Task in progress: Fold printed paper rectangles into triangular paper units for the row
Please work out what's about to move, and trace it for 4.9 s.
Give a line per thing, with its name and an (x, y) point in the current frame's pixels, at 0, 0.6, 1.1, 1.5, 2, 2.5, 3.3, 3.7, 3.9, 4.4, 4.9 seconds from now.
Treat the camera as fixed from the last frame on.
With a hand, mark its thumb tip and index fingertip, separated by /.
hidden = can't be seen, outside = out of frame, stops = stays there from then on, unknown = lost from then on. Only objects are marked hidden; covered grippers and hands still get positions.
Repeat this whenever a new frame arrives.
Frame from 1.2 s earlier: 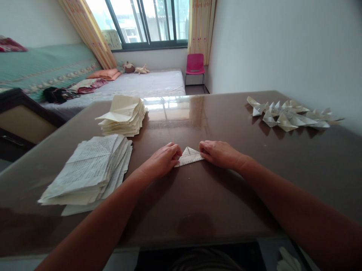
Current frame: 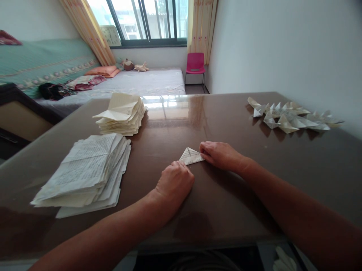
folded printed paper: (190, 157) (189, 157) (192, 157) (186, 152) (193, 155) (198, 143) (196, 156) stops
left hand: (181, 173)/(182, 171) (180, 176)/(181, 180) (189, 166)/(182, 164) (184, 162)/(184, 161) (189, 158)/(193, 154) (195, 154)/(187, 128) (192, 155)/(197, 145) (189, 155)/(194, 143) (188, 154)/(193, 141) (189, 151)/(190, 142) (184, 160)/(191, 155)
right hand: (202, 155)/(205, 155) (202, 158)/(205, 154) (199, 152)/(199, 151) (191, 162)/(189, 155) (192, 159)/(193, 158) (198, 147)/(198, 147) (195, 153)/(196, 147) (196, 154)/(195, 145) (195, 153)/(195, 143) (194, 153)/(192, 142) (203, 157)/(198, 151)

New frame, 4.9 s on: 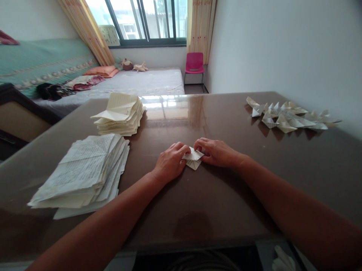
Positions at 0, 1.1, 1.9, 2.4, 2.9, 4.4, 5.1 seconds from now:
left hand: (183, 160)/(190, 155) (189, 167)/(193, 162) (190, 168)/(193, 164) (188, 169)/(192, 165) (188, 169)/(193, 164) (188, 161)/(189, 160) (186, 153)/(186, 150)
right hand: (202, 157)/(197, 151) (200, 160)/(194, 158) (194, 159)/(184, 150) (195, 159)/(189, 156) (197, 159)/(194, 165) (201, 160)/(197, 160) (193, 152)/(200, 154)

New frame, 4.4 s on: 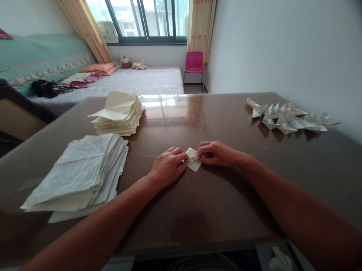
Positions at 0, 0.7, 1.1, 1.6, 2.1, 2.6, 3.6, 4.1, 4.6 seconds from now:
left hand: (188, 162)/(189, 162) (187, 154)/(186, 151) (187, 153)/(186, 152) (188, 163)/(192, 157) (187, 166)/(191, 159) (186, 166)/(190, 160) (186, 166)/(192, 158) (186, 165)/(191, 159) (191, 163)/(191, 152)
right hand: (202, 161)/(198, 161) (194, 153)/(200, 155) (194, 152)/(201, 155) (194, 152)/(202, 155) (197, 153)/(205, 153) (198, 155)/(201, 153) (199, 156)/(204, 155) (197, 155)/(199, 152) (196, 158)/(196, 157)

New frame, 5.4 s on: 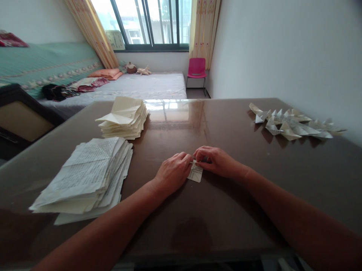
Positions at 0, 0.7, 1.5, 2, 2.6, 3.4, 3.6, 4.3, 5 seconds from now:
folded printed paper: (196, 171) (196, 163) (199, 155) (199, 161) (196, 158) (196, 159) (196, 159) (198, 158) (194, 157)
left hand: (192, 165)/(191, 166) (192, 161)/(194, 154) (191, 161)/(195, 157) (193, 165)/(193, 165) (192, 163)/(189, 166) (192, 160)/(185, 164) (192, 160)/(185, 163) (193, 167)/(192, 166) (192, 171)/(195, 163)
right hand: (199, 165)/(198, 164) (196, 162)/(194, 150) (203, 158)/(201, 156) (202, 163)/(197, 160) (203, 159)/(204, 161) (200, 157)/(208, 158) (201, 156)/(207, 158) (204, 157)/(208, 159) (200, 162)/(197, 162)

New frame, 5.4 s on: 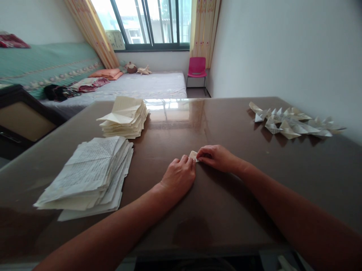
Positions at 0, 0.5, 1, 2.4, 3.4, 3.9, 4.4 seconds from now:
left hand: (192, 169)/(194, 162) (190, 171)/(191, 167) (190, 171)/(191, 166) (187, 162)/(196, 152) (196, 164)/(201, 155) stops
right hand: (200, 159)/(198, 160) (204, 164)/(191, 165) (205, 162)/(194, 164) (198, 161)/(191, 153) (199, 165)/(194, 155) (197, 165)/(194, 155) (198, 164)/(193, 159)

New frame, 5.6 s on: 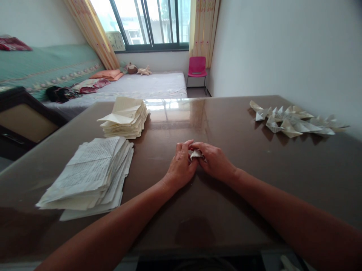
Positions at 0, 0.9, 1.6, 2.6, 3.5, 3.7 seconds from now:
left hand: (193, 159)/(194, 143) (193, 162)/(197, 155) (188, 161)/(190, 159) (194, 165)/(194, 164) (194, 171)/(195, 164) (196, 174)/(194, 164)
right hand: (198, 158)/(190, 149) (198, 156)/(197, 151) (203, 160)/(198, 158) (200, 163)/(195, 162) (197, 160)/(192, 159) (200, 157)/(192, 159)

